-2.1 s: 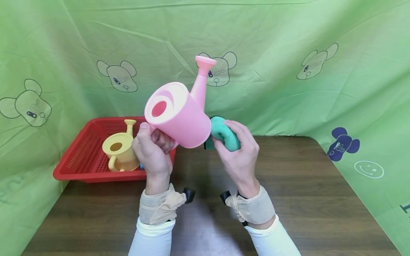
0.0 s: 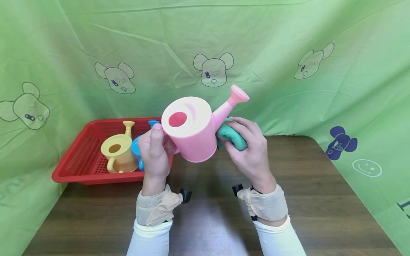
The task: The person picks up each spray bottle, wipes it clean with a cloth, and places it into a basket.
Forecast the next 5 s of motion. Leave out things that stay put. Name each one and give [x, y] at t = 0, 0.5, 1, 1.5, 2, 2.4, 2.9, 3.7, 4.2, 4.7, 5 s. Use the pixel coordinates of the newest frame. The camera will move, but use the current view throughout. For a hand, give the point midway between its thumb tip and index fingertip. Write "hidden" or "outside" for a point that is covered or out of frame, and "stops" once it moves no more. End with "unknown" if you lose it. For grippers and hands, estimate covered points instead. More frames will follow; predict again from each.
pink watering can: [190, 129] [189, 130] [187, 133] [191, 131] [192, 131] [192, 131] [190, 145] [191, 159] [188, 154] [188, 153] [188, 144]
green cloth with dark trim: [231, 136] [225, 141] [258, 121] [259, 119] [258, 118] [259, 118] [253, 123] [224, 139] [228, 143] [234, 145] [256, 126]
left hand: [168, 137] [167, 139] [161, 143] [163, 146] [164, 146] [163, 146] [157, 152] [165, 151] [162, 146] [162, 145] [160, 143]
right hand: [229, 132] [224, 137] [261, 119] [265, 119] [263, 120] [263, 120] [256, 125] [228, 146] [233, 150] [243, 151] [259, 128]

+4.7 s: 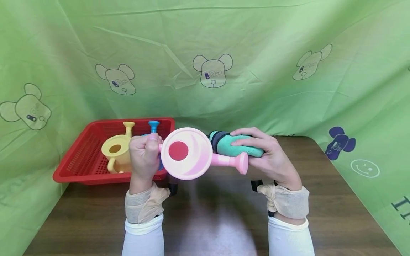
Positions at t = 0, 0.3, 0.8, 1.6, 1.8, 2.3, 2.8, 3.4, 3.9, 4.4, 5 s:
pink watering can: [188, 153] [187, 145] [190, 139] [200, 138] [201, 142] [207, 151] [205, 153] [210, 156] [208, 159] [194, 149] [180, 127]
green cloth with dark trim: [233, 145] [255, 127] [233, 133] [223, 137] [223, 137] [226, 136] [229, 135] [231, 136] [226, 138] [240, 137] [218, 142]
left hand: [162, 146] [159, 144] [170, 138] [197, 144] [201, 147] [202, 151] [195, 151] [202, 153] [202, 153] [178, 142] [157, 134]
right hand: [242, 151] [258, 129] [238, 136] [221, 138] [220, 137] [224, 135] [227, 138] [231, 137] [223, 143] [239, 143] [219, 151]

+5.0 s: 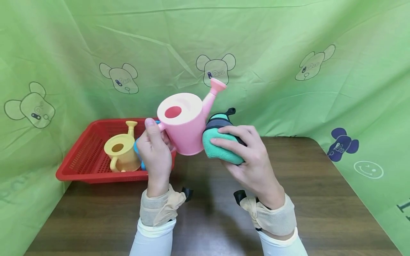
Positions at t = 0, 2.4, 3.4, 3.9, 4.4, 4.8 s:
pink watering can: [184, 124] [193, 176] hidden hidden [176, 162] [196, 166]
green cloth with dark trim: [222, 139] [229, 137] [219, 148] [217, 152] [230, 141] [231, 138]
left hand: [161, 131] [189, 138] unknown
right hand: [223, 148] [233, 138] [221, 155] [219, 161] [233, 145] [234, 145]

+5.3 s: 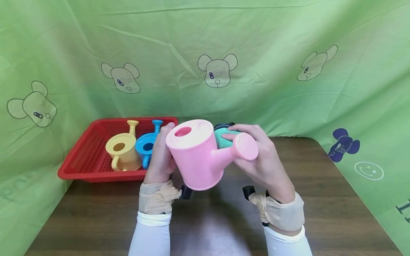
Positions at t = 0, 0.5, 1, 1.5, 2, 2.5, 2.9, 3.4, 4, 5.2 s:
pink watering can: [196, 154] [189, 145] [189, 139] [165, 125] [125, 123] [84, 137] [76, 139] [88, 147] [96, 152] hidden
green cloth with dark trim: [225, 136] [231, 149] [231, 144] [224, 147] [221, 153] [217, 155] [217, 155] [217, 155] [218, 156] hidden
left hand: [182, 129] [170, 125] [164, 128] [133, 131] [93, 130] [59, 140] [56, 142] [72, 149] [84, 152] unknown
right hand: [229, 146] [227, 149] [231, 142] [226, 144] [221, 150] [217, 154] stops

